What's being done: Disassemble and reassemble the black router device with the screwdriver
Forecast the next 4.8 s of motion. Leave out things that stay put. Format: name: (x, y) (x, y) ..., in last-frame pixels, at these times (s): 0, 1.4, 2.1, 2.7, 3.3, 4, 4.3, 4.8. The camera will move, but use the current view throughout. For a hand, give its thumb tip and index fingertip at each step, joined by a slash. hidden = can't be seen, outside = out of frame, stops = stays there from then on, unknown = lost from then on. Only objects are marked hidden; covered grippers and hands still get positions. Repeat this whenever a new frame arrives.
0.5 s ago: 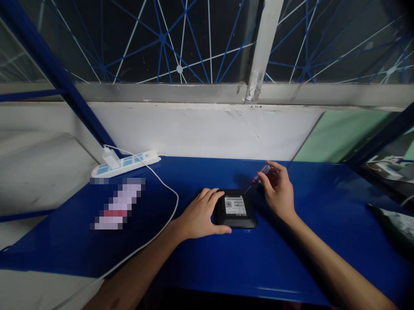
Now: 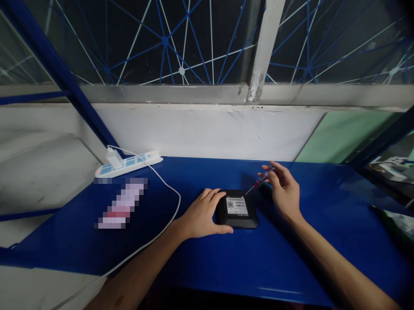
black router with white label: (237, 208) (237, 208) (237, 208) (236, 208) (237, 209) (233, 201) stops
screwdriver with clear and red handle: (259, 183) (259, 183) (259, 183) (259, 183) (260, 183) (258, 190) stops
left hand: (233, 235)/(227, 194) (234, 235)/(227, 194) (233, 234)/(227, 194) (233, 234)/(227, 194) (233, 234)/(227, 194) (230, 222)/(224, 189) stops
right hand: (269, 170)/(269, 163) (266, 174)/(269, 164) (267, 175)/(268, 165) (271, 173)/(269, 164) (267, 174)/(273, 162) (262, 178)/(265, 168) (260, 179)/(262, 170) (263, 178)/(262, 173)

